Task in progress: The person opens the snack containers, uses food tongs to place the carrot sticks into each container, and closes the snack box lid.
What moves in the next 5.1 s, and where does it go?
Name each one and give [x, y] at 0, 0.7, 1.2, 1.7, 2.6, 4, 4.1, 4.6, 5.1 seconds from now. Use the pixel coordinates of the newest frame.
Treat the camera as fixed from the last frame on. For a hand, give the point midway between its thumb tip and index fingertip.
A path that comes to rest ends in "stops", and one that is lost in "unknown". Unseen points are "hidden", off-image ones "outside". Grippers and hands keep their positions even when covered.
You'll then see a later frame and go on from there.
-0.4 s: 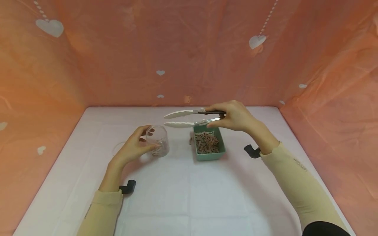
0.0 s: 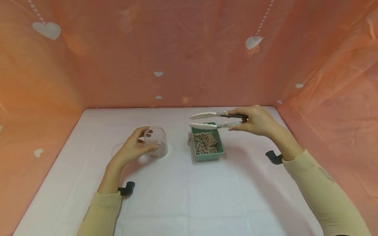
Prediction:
metal food tongs with white tips: [218, 120] [220, 130] [217, 131] [216, 132] [217, 131] [214, 118] [209, 116] [183, 117] [176, 120]
bunch of brownish carrot sticks: hidden hidden hidden [201, 136] [202, 134] [192, 119] [186, 119] [160, 121] [154, 123]
right hand: [226, 123] [226, 129] [221, 130] [222, 132] [225, 133] [223, 121] [218, 120] [194, 120] [185, 123]

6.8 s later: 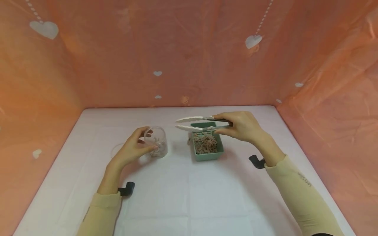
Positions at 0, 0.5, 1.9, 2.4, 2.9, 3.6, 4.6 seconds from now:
metal food tongs with white tips: [203, 123] [221, 135] [218, 139] [218, 140] [221, 137] [226, 131] [197, 120]
bunch of brownish carrot sticks: hidden hidden hidden [204, 144] [204, 140] [206, 133] [175, 124]
right hand: [212, 126] [229, 135] [224, 139] [226, 141] [230, 138] [235, 133] [207, 121]

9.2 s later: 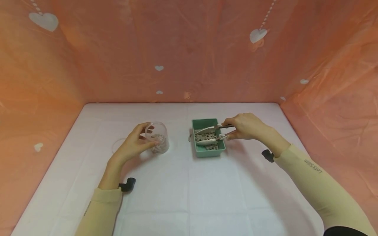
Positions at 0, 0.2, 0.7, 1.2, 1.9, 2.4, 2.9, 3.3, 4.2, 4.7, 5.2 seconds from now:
metal food tongs with white tips: [217, 133] [217, 133] [218, 134] [220, 133] [225, 129] [226, 127] [222, 121] [209, 116] [178, 116] [173, 122] [176, 123]
bunch of brownish carrot sticks: [204, 137] [204, 137] [204, 138] [204, 136] [205, 131] [205, 129] [201, 124] [186, 119] [154, 120] [151, 125] [155, 127]
right hand: [224, 133] [224, 134] [225, 135] [228, 135] [235, 131] [235, 130] [231, 124] [218, 119] [188, 117] [183, 122] [186, 124]

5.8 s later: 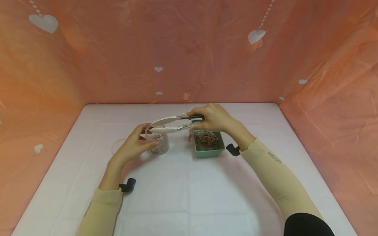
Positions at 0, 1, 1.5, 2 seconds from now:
metal food tongs with white tips: [175, 123] [220, 122] [226, 133] [226, 133]
right hand: [186, 124] [229, 125] [236, 134] [232, 133]

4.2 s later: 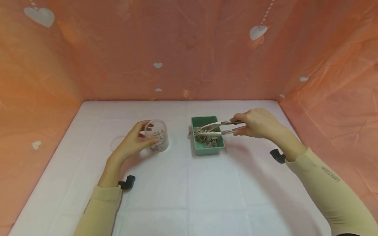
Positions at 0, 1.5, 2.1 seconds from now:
metal food tongs with white tips: [221, 128] [203, 114] [176, 117]
bunch of brownish carrot sticks: [203, 131] [181, 116] [155, 122]
right hand: [232, 129] [213, 116] [188, 119]

